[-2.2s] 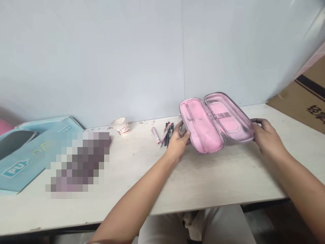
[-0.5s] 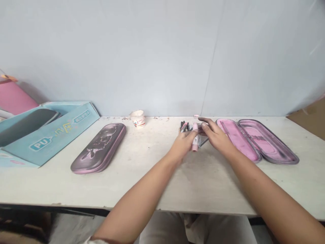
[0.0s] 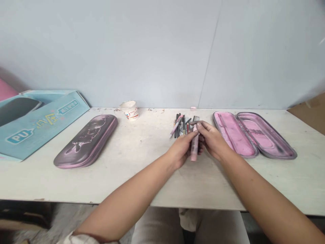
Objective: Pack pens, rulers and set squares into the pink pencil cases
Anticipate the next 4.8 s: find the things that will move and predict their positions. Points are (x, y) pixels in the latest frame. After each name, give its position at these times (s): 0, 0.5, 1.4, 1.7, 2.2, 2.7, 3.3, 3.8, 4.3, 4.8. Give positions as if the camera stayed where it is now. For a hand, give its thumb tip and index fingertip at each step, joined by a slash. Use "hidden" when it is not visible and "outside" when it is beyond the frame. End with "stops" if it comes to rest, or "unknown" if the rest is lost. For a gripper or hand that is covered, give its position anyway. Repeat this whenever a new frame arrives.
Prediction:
thick pale pink highlighter: (194, 144) hidden hidden (183, 127) (189, 130) (190, 129) (193, 128) (192, 128) (178, 126) (164, 124)
right hand: (196, 125)/(189, 125) (203, 124)/(198, 120) (183, 134)/(180, 132) (209, 117)/(213, 114) (202, 123)/(202, 122) (208, 130)/(211, 129) (201, 122)/(205, 117) (197, 126)/(198, 126) (202, 123)/(188, 123) (192, 130)/(180, 139)

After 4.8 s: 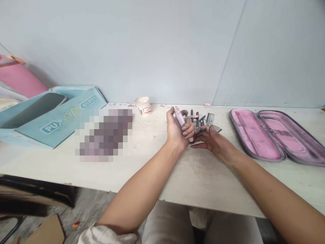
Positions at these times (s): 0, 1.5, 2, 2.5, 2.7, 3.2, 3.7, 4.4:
thick pale pink highlighter: (180, 119) (239, 101) (321, 131) (304, 133) (304, 137) stops
black pen: hidden hidden hidden hidden hidden hidden (183, 109) (318, 111)
left hand: (174, 106)/(188, 114) (239, 110)/(239, 111) (303, 132)/(290, 129) (245, 119)/(244, 116) (198, 115)/(196, 112) (185, 123)/(186, 116) (189, 121)/(185, 116) (261, 117)/(256, 134)
right hand: (210, 126)/(196, 135) (241, 118)/(235, 119) (310, 137)/(310, 139) (308, 142)/(309, 138) (294, 140)/(295, 135) (196, 110)/(198, 110) (193, 103)/(196, 105) (261, 109)/(253, 115)

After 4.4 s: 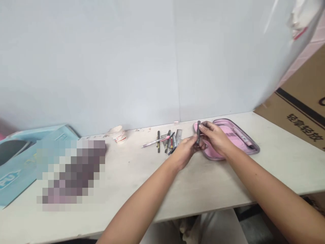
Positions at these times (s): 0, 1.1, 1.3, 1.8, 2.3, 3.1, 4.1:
slim pink and white pen: (156, 142) (156, 142) (156, 142) (161, 142) (172, 144) (166, 141) (185, 138)
black pen: (199, 133) (242, 131) (240, 134) (233, 143) stops
left hand: (199, 133)/(201, 146) (203, 137)/(202, 134) (165, 137)/(166, 134) (157, 147)/(157, 144) (173, 148)/(175, 151) (161, 139)/(160, 140) (160, 138)/(158, 142)
right hand: (200, 127)/(200, 130) (240, 134)/(240, 133) (235, 134)/(236, 132) (181, 135)/(180, 131) (176, 140)/(177, 140) (176, 142)/(178, 143) (190, 137)/(192, 136)

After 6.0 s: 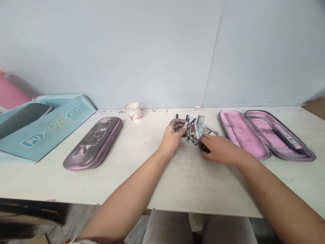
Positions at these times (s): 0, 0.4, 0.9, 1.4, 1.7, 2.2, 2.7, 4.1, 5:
slim pink and white pen: (211, 129) hidden hidden hidden hidden (210, 127) (213, 119) (199, 127) (198, 127)
left hand: (189, 126)/(186, 124) (195, 132)/(197, 129) (203, 137)/(202, 134) (206, 137)/(204, 134) (195, 138)/(199, 131) (192, 131)/(192, 126) (187, 130)/(189, 126) stops
right hand: (206, 150)/(204, 148) (209, 125)/(210, 124) (210, 121)/(209, 120) (207, 125)/(206, 124) (195, 136)/(196, 122) (217, 128)/(217, 125) (222, 117)/(219, 117) (206, 128)/(204, 126) (208, 125)/(206, 128)

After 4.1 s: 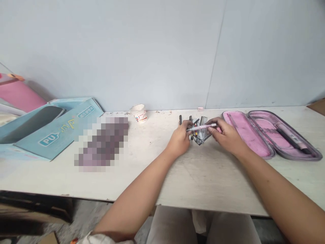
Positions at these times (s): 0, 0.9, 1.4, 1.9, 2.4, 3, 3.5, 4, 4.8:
slim pink and white pen: (202, 127) (201, 127) (200, 129) (196, 123) (210, 127) (213, 136) (204, 122) (302, 105) (285, 124)
left hand: (189, 133)/(193, 125) (189, 132)/(193, 124) (189, 131)/(194, 124) (198, 129)/(201, 126) (202, 137)/(199, 139) (212, 144)/(212, 153) (209, 133)/(205, 138) (278, 135)/(273, 128) (250, 131)/(246, 128)
right hand: (208, 128)/(207, 126) (210, 125)/(209, 127) (211, 123)/(217, 136) (211, 121)/(211, 134) (220, 117)/(226, 114) (218, 122)/(212, 124) (207, 121)/(203, 125) (295, 110)/(291, 112) (283, 127)/(284, 127)

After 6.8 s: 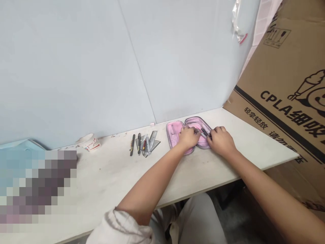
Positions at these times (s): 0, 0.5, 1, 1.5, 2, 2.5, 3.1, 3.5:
dark pen: (205, 133) (204, 143) stops
black gel pen: (139, 143) (139, 143) (139, 143) (137, 146) (154, 143) (148, 147) (146, 151) (156, 142)
left hand: (201, 131)/(198, 134) (156, 139)/(157, 138) (125, 156)/(127, 154) (123, 153)/(130, 147) (145, 150)/(147, 148) (139, 153)/(138, 153) (137, 158)/(140, 148) (134, 157)/(139, 157)
right hand: (208, 135)/(211, 136) (171, 137)/(175, 135) (136, 152)/(144, 147) (137, 147)/(141, 146) (158, 142)/(158, 143) (159, 143)/(158, 143) (150, 154)/(150, 152) (162, 142)/(160, 141)

